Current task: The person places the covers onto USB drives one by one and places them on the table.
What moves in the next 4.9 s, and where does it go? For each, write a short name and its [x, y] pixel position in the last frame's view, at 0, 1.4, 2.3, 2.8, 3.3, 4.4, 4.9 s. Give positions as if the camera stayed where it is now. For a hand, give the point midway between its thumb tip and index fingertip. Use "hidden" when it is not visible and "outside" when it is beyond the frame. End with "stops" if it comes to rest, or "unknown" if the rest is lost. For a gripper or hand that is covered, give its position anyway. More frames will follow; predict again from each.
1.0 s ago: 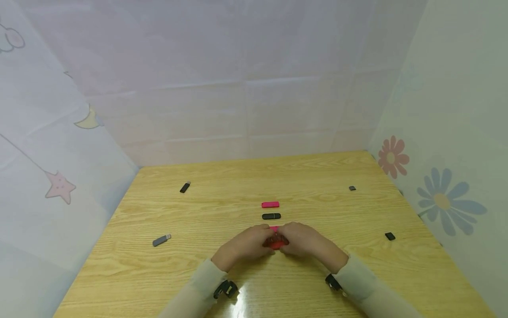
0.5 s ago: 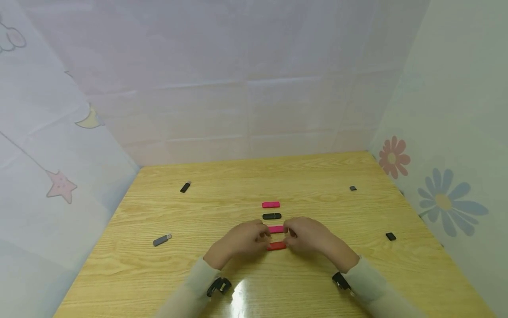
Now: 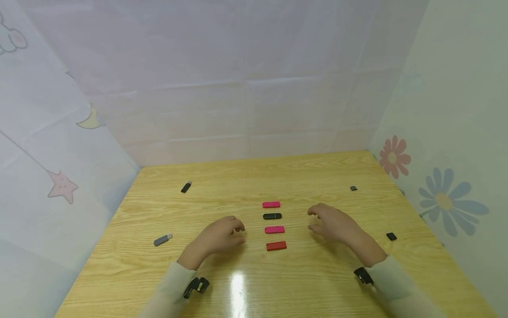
left hand: [249, 238] [201, 243] [179, 241] [172, 243] [170, 245] [167, 243] [168, 240]
right hand: [314, 222] [342, 199] [351, 191] [354, 187] stops

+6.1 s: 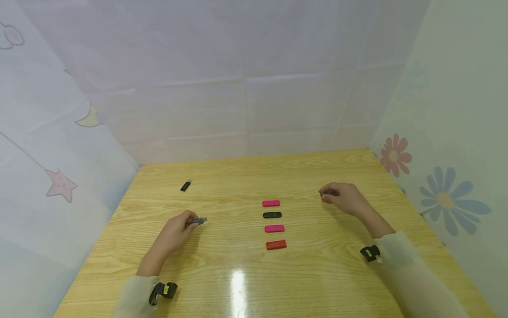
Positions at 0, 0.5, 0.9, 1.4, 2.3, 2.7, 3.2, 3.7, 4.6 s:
gray USB drive: [198, 221] [223, 211] [233, 209] [242, 208] [255, 202] [260, 201] [264, 199] stops
gray USB cap: [322, 193] [309, 196] [302, 197] [291, 198] [280, 198] [278, 198] [274, 198] stops
left hand: [202, 223] [227, 215] [238, 213] [247, 210] [262, 205] [266, 203] [269, 202] stops
right hand: [328, 196] [314, 198] [306, 199] [296, 200] [283, 201] [281, 200] [279, 200] stops

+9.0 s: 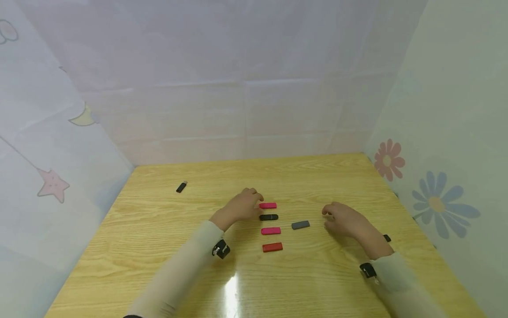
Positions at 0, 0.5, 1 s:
left hand: [268, 207] [233, 200] [218, 194]
right hand: [330, 222] [353, 226] [362, 227]

